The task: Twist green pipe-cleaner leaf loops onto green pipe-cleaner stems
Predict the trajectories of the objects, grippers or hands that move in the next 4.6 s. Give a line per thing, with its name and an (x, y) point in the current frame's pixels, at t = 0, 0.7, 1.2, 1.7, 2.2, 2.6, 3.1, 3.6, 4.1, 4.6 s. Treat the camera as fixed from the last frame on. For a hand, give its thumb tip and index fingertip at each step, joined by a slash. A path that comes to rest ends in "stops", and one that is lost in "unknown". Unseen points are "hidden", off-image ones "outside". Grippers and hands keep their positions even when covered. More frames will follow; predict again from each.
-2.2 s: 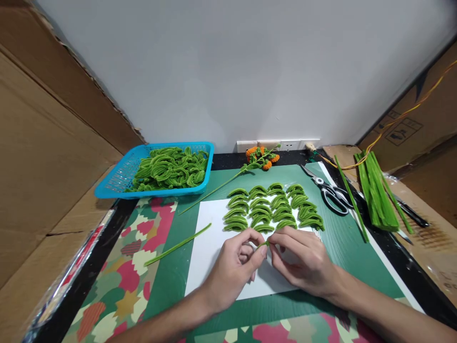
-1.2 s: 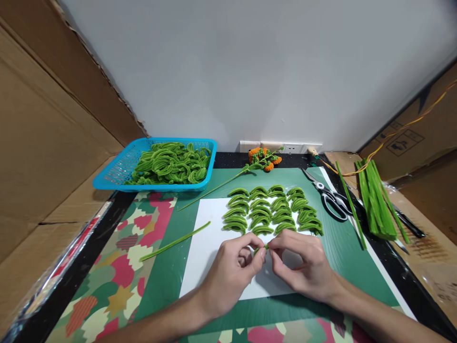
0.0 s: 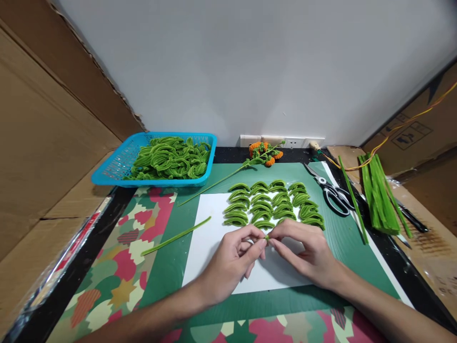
small green pipe-cleaner leaf loop: (266, 238) (250, 226) (246, 223) (255, 231) (257, 235) (257, 236) (261, 239) (261, 241) (254, 238) (256, 241)
black and white scissors: (330, 191) (330, 191) (330, 191) (322, 191) (325, 190) (326, 188) (330, 178) (287, 215) (279, 230) (278, 231)
left hand: (268, 239)/(266, 246) (256, 225)/(254, 231) (251, 221)/(249, 226) (256, 228)/(253, 232) (257, 229)/(255, 234) (258, 228)/(255, 235) (262, 234)/(258, 240) (263, 234)/(260, 238) (254, 231)/(253, 233) (257, 234)/(255, 236)
right hand: (275, 241)/(269, 245) (292, 218)/(286, 221) (335, 182)/(339, 181) (326, 189)/(330, 176) (327, 191)/(327, 179) (331, 197)/(329, 180) (336, 183)/(337, 163) (304, 218)/(293, 203) (308, 233)/(283, 225) (306, 230)/(284, 225)

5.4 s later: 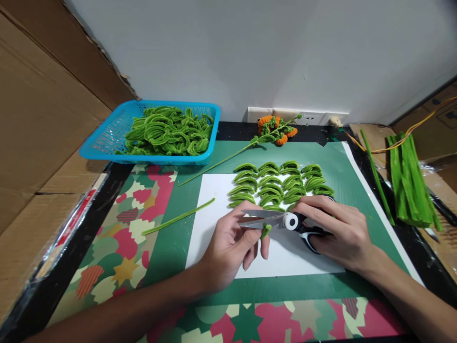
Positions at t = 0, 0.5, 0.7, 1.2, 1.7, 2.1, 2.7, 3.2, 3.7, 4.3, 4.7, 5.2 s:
small green pipe-cleaner leaf loop: (266, 230) (265, 229) (265, 229) (266, 229) (266, 229) (266, 229) (266, 229) (267, 230) (266, 227) (264, 226) (251, 215) (253, 217)
black and white scissors: (294, 223) (294, 223) (294, 223) (293, 222) (294, 221) (294, 222) (295, 223) (295, 225) (293, 221) (295, 220) (304, 213) (304, 214)
left hand: (266, 222)/(264, 226) (265, 221)/(263, 225) (266, 221)/(264, 223) (266, 222)/(265, 224) (266, 221)/(265, 224) (266, 221)/(265, 225) (266, 220)/(266, 225) (264, 222)/(262, 221) (266, 220)/(261, 220) (263, 217)/(261, 219) (249, 206)/(247, 211) (252, 207)/(249, 214)
right hand: (319, 220)/(295, 213) (318, 223)/(294, 212) (317, 223)/(294, 211) (317, 220)/(294, 211) (318, 220)/(294, 211) (318, 219)/(293, 211) (318, 221)/(293, 212) (316, 226)/(289, 215) (319, 219)/(292, 210) (319, 216)/(294, 208) (327, 209)/(302, 203) (327, 206)/(305, 205)

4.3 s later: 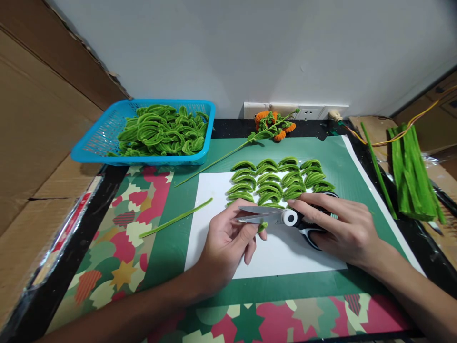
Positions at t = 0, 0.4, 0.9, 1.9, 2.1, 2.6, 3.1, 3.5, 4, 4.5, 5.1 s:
small green pipe-cleaner leaf loop: (263, 226) (248, 215) (251, 217) (252, 218) (252, 218) (259, 226) (261, 223) (263, 229) (249, 215) (266, 230) (275, 248)
black and white scissors: (293, 219) (304, 210) (304, 212) (303, 212) (303, 212) (313, 218) (344, 165) (360, 156) (343, 158) (355, 163) (355, 163)
left hand: (261, 217)/(260, 218) (247, 205)/(244, 211) (249, 206)/(246, 213) (250, 207)/(247, 214) (250, 207)/(247, 214) (255, 217)/(255, 222) (261, 213)/(264, 217) (265, 217)/(259, 227) (250, 205)/(252, 210) (266, 223)/(263, 224) (277, 237)/(274, 233)
right hand: (319, 214)/(293, 206) (327, 206)/(301, 200) (327, 203)/(304, 202) (326, 204)/(298, 200) (326, 204)/(299, 202) (337, 214)/(300, 210) (339, 178)/(342, 161) (363, 164)/(360, 148) (343, 166)/(339, 156) (291, 249)/(272, 239) (288, 241)/(279, 242)

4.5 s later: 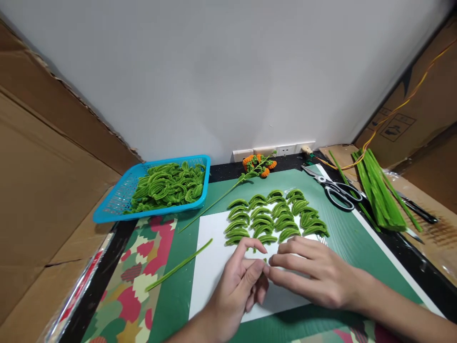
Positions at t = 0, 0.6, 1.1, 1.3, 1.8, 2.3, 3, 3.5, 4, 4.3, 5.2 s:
small green pipe-cleaner leaf loop: (264, 262) (274, 280) (274, 260) (273, 259) (276, 266) (272, 268) (274, 271) (277, 274) (280, 272) (272, 267) (272, 269)
left hand: (263, 255)/(263, 257) (272, 267)/(273, 264) (273, 263)/(273, 261) (271, 258)/(275, 266) (279, 268)/(276, 276) (276, 271)/(277, 273) (276, 273)/(275, 278) (273, 273)/(274, 281) (264, 284)/(281, 285) (273, 267)/(270, 275) (269, 272)/(272, 278)
right hand: (285, 277)/(269, 270) (283, 271)/(277, 273) (286, 262)/(281, 264) (284, 262)/(278, 257) (287, 264)/(281, 266) (272, 274)/(280, 280) (284, 271)/(279, 277) (286, 272)/(278, 274) (273, 266)/(290, 287) (283, 267)/(281, 273) (278, 271)/(292, 286)

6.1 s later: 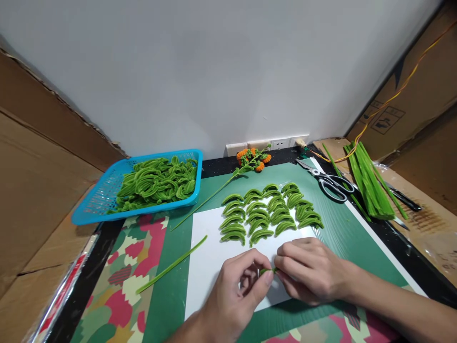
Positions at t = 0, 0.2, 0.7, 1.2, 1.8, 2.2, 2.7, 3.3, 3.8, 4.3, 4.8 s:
left hand: (272, 272)/(270, 281) (274, 277)/(268, 282) (272, 268)/(265, 279) (273, 266)/(266, 272) (276, 275)/(269, 281) (272, 270)/(266, 279) (272, 269)/(265, 280) (272, 268)/(264, 278) (270, 267)/(265, 281) stops
right hand: (283, 270)/(279, 275) (284, 273)/(287, 285) (279, 268)/(280, 282) (282, 270)/(278, 275) (285, 274)/(283, 285) (278, 274)/(282, 288) (275, 274)/(281, 286) (275, 274)/(278, 286) (274, 275)/(282, 288) (278, 276)/(285, 290) (282, 280)/(284, 294)

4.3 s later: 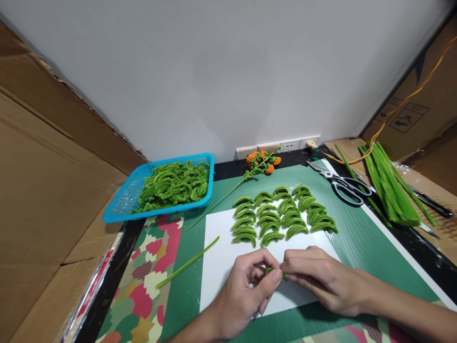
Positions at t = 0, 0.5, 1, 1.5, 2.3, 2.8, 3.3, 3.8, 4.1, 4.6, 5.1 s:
small green pipe-cleaner leaf loop: (276, 272) (277, 274) (277, 274) (277, 268) (280, 263) (279, 263) (278, 261) (282, 261) (282, 261) (280, 272) (283, 267)
left hand: (285, 271)/(276, 283) (290, 279)/(279, 281) (291, 279)/(279, 282) (285, 268)/(279, 277) (286, 269)/(274, 283) (284, 269)/(274, 287) (284, 263)/(278, 283) (281, 260)/(277, 288) (284, 264)/(282, 290) (289, 278)/(277, 293) (289, 274)/(274, 291)
right hand: (290, 278)/(297, 293) (294, 282)/(297, 297) (293, 278)/(297, 296) (291, 274)/(291, 287) (289, 264)/(287, 272) (287, 262)/(283, 270) (288, 260)/(286, 268) (290, 264)/(278, 258) (290, 264)/(278, 262) (287, 274)/(281, 276) (290, 269)/(281, 270)

